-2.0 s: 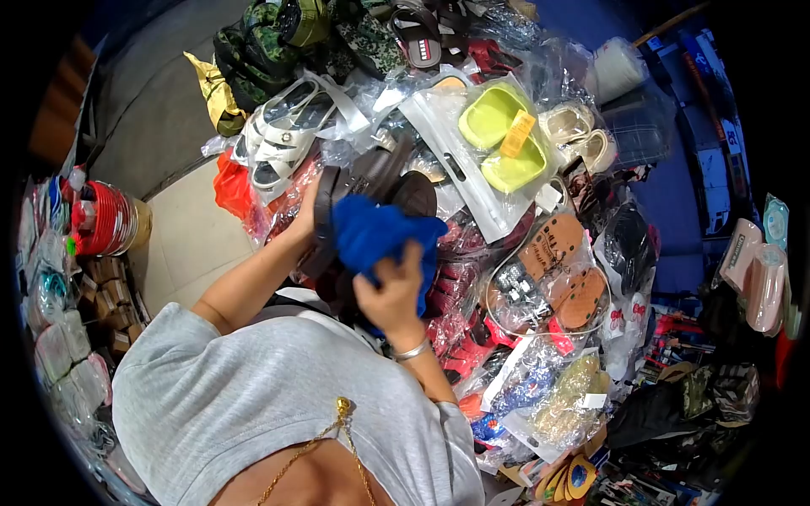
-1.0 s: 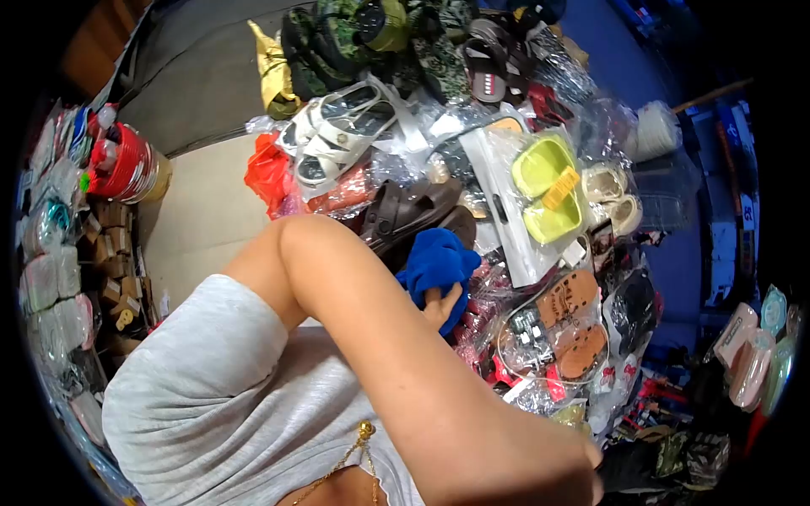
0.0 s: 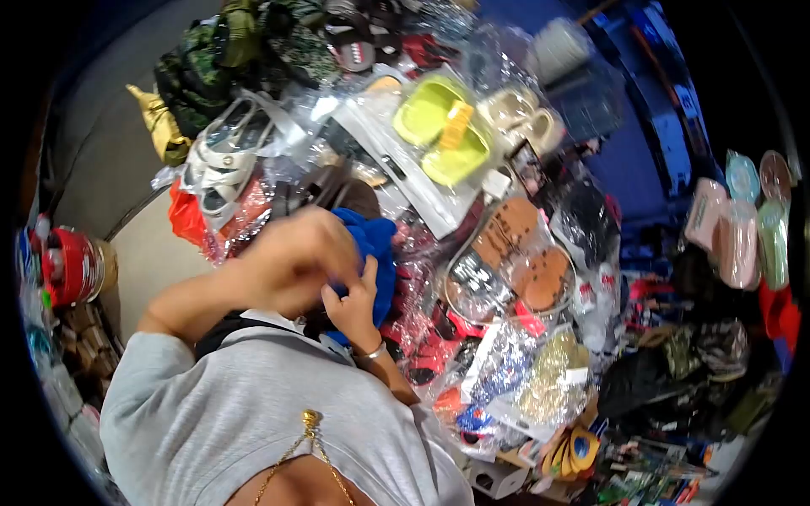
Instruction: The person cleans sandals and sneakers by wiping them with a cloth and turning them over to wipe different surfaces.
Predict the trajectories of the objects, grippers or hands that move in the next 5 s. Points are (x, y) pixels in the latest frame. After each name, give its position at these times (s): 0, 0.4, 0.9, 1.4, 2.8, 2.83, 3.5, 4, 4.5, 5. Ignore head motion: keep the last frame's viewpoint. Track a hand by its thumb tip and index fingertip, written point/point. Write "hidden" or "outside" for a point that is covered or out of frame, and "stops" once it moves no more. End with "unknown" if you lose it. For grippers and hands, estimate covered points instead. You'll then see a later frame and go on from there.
blue cloth: (367, 257) (350, 222) (347, 206) (326, 235) (423, 307) (422, 307) (354, 227) (369, 250) (339, 261) (314, 289)
dark brown sandal: (316, 196) (302, 232) (286, 221) (306, 186) (283, 183) stops
dark brown sandal: (358, 205) (358, 205) (358, 205) (358, 205) (342, 235) (342, 234) (314, 219) (321, 240) (309, 251) (329, 236)
left hand: (336, 272)/(334, 277) (294, 249)/(290, 194) (270, 264)/(262, 202) (277, 225)/(271, 179) (356, 293)/(381, 251) (354, 292)/(379, 252) (316, 270)/(324, 200) (304, 232)/(304, 176) (297, 219)/(313, 177) (291, 208)/(307, 173)
right hand: (324, 286)/(333, 267) (334, 260)/(345, 245) (326, 241)/(331, 220) (292, 274)/(286, 251) (446, 346)/(464, 295) (445, 345)/(462, 294) (339, 255)/(350, 222) (372, 233)/(385, 211) (350, 259)/(353, 237) (324, 290)/(314, 274)

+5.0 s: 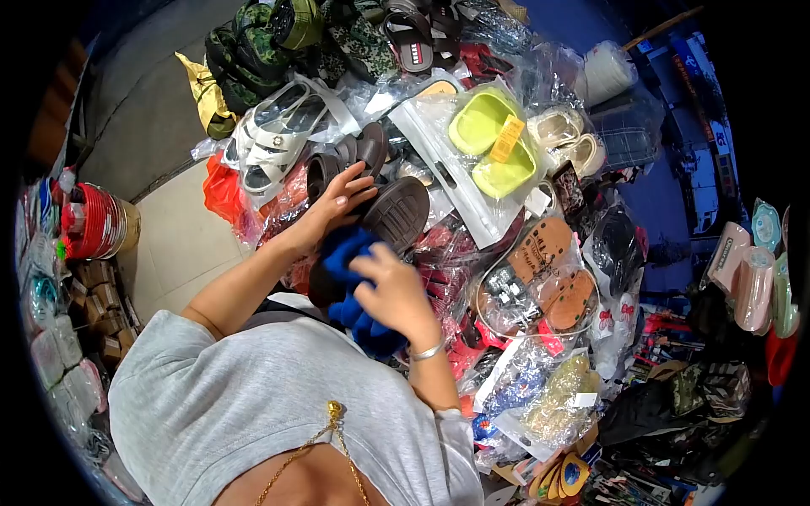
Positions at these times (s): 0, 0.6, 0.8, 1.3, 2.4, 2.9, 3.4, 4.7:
blue cloth: (356, 281) (371, 288) (390, 261) (391, 268) (366, 294) (391, 299) (364, 241) (408, 265)
dark brown sandal: (377, 230) (374, 234) (354, 247) (360, 244) (371, 238) (374, 240) (352, 170) (380, 184)
left hand: (348, 198)/(362, 165) (350, 200)/(370, 173) (347, 198)/(368, 172) (352, 206)/(370, 175) (358, 212)/(373, 177) (357, 250)/(377, 203) (343, 150)/(337, 119) (364, 240)/(376, 189)
right hand: (366, 283)/(357, 265) (390, 300)/(385, 281) (404, 248)/(407, 222) (411, 263)/(418, 246) (326, 308)/(317, 297) (407, 313)/(405, 293) (350, 273)/(352, 260) (440, 239)/(446, 226)

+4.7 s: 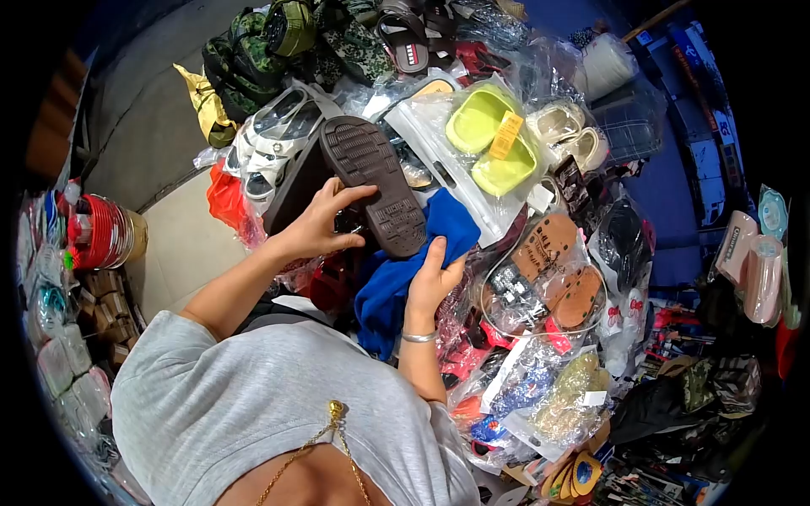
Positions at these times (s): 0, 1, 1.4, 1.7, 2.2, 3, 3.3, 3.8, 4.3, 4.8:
blue cloth: (408, 266) (382, 257) (377, 240) (393, 289) (402, 266) (382, 237) (398, 230) (395, 252) (402, 272) (406, 286)
dark brown sandal: (299, 187) (299, 187) (299, 187) (299, 187) (299, 187) (299, 187) (299, 187) (299, 187) (299, 187) (279, 161)
dark brown sandal: (376, 186) (364, 181) (360, 178) (367, 185) (342, 203) (294, 231) (309, 251) (320, 251) (306, 202) (330, 205)
left hand: (363, 242)/(372, 191) (361, 188)/(365, 172) (368, 182)/(370, 164) (365, 172)/(358, 164) (335, 166)/(334, 164) (289, 194)/(299, 189) (311, 241)/(323, 231) (317, 268)/(328, 263) (310, 209)/(333, 177) (312, 186)/(313, 140)
right hand: (439, 238)/(446, 226) (381, 284)/(377, 261) (372, 267)/(372, 249) (402, 295)/(411, 285) (382, 278)/(398, 256) (381, 229)/(392, 205) (404, 233)/(407, 211) (418, 245)/(419, 218) (438, 269)/(445, 239) (439, 286)/(458, 259)

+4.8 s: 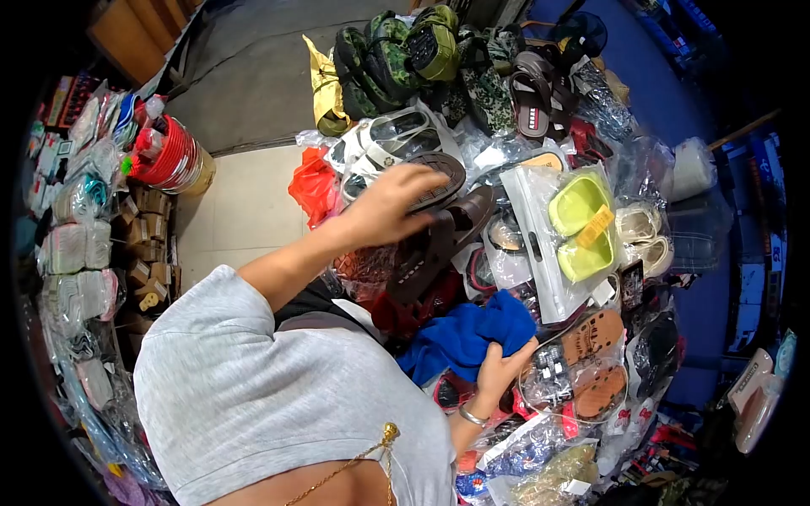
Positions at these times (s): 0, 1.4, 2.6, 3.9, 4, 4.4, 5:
blue cloth: (468, 335) (543, 383) (467, 306) (468, 273) (465, 272) (466, 265) (465, 272)
dark brown sandal: (415, 187) (460, 242) (431, 238) (406, 255) (407, 254) (395, 261) (399, 271)
dark brown sandal: (439, 243) (439, 243) (414, 298) (416, 324) (421, 317) hidden hidden
left hand: (426, 218)/(445, 177) (443, 290)/(465, 271) (427, 288)/(423, 267) (403, 303)/(412, 299) (406, 305)/(416, 298) (405, 310)/(420, 303) (419, 323)/(429, 312)
right hand: (498, 346)/(522, 327) (568, 399)/(599, 396) (455, 311)/(464, 300) (429, 271)/(446, 262) (440, 265)/(453, 259) (424, 270)/(441, 268) (434, 269)/(451, 266)

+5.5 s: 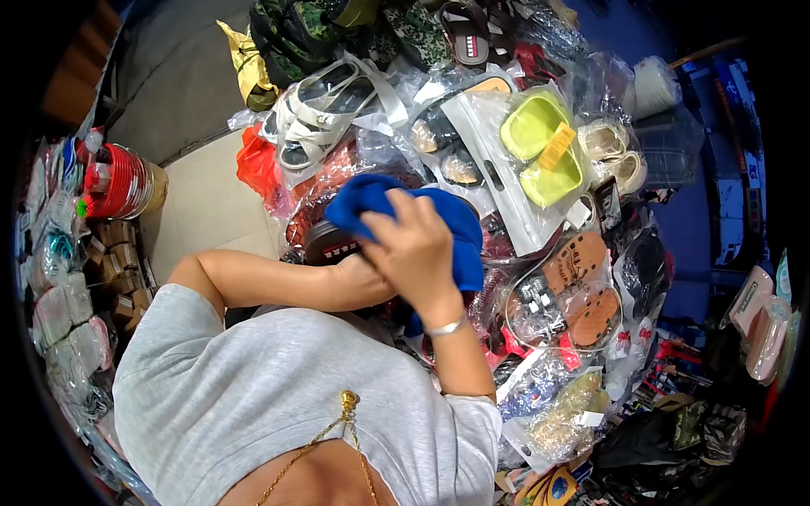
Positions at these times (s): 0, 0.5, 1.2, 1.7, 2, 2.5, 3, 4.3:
blue cloth: (411, 221) (418, 203) (441, 258) (569, 430) (555, 390) (465, 324) (490, 349) (451, 302)
dark brown sandal: (348, 238) (360, 223) (375, 203) (383, 200) stops
left hand: (391, 281)/(404, 269) (382, 276)/(390, 264) (365, 255)/(380, 230) (367, 252)/(380, 226) (361, 252)/(378, 225) (366, 250)/(379, 222) (368, 249)/(379, 221) (368, 251)/(373, 225)
right hand: (368, 239)/(374, 223) (403, 217)/(414, 212) (447, 241)/(458, 237) (574, 431)/(585, 424) (551, 409)/(570, 399) (499, 345)/(532, 337) (596, 431)/(602, 399) (484, 260)/(485, 259)

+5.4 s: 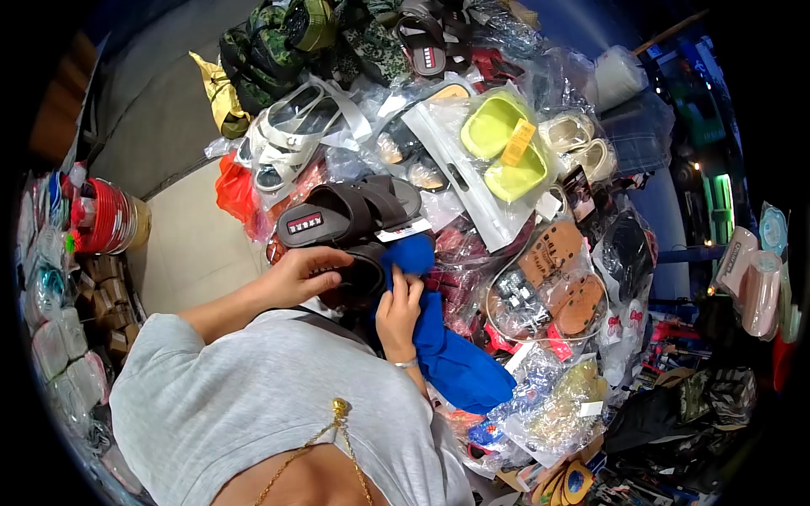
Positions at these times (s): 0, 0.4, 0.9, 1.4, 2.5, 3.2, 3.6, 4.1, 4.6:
blue cloth: (437, 335) (430, 305) (433, 311) (416, 324) (412, 302) (419, 321) (423, 331) (426, 336) (415, 296)
dark brown sandal: (358, 276) (361, 257) (387, 269) (390, 220) (381, 237) (385, 232) (385, 232) (387, 233) (375, 240)
left hand: (337, 281)/(348, 259) (397, 246)/(417, 242) (384, 241)/(416, 251) (368, 188)/(410, 192) (369, 195)/(409, 212) (367, 196)/(403, 210) (366, 199)/(402, 209) (367, 201)/(406, 210) (368, 205)/(405, 209)
right hand: (390, 289)/(396, 266) (443, 255)/(458, 240) (453, 288)/(465, 273) (426, 286)/(428, 258) (400, 288)/(401, 254) (424, 244)/(439, 212) (403, 286)/(405, 257) (398, 290)/(397, 256) (394, 278)/(396, 245)

